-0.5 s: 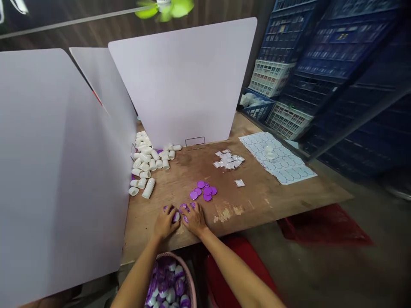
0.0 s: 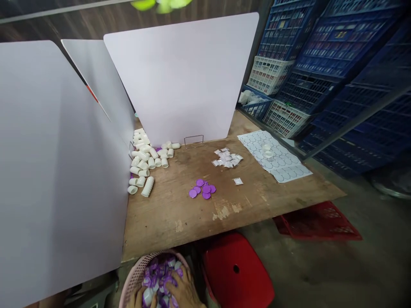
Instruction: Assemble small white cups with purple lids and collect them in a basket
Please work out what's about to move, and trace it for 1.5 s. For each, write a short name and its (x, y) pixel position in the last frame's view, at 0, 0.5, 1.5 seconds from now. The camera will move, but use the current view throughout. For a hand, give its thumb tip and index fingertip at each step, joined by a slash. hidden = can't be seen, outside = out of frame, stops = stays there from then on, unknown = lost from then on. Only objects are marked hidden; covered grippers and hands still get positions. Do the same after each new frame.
bunch of purple lids: (202, 189) (202, 190) (198, 219)
right hand: (168, 305)/(164, 284) (196, 201)/(196, 191) (219, 241)/(215, 244)

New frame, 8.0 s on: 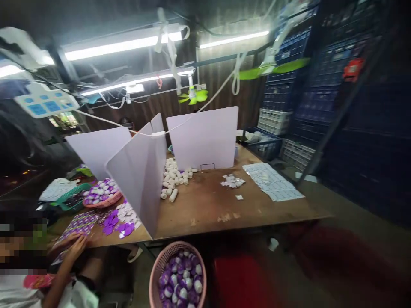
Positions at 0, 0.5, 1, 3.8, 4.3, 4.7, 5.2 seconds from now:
pink plastic basket: (178, 278) (178, 278) (178, 278) outside hidden hidden hidden

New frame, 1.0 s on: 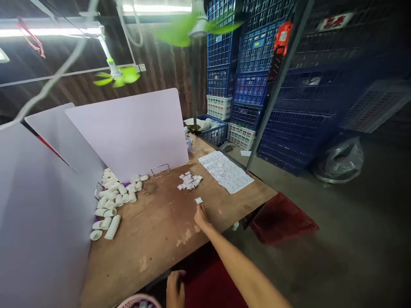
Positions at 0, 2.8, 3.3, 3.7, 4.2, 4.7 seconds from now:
pink plastic basket: (139, 303) outside outside outside outside hidden
left hand: (181, 281)/(185, 274) outside unknown

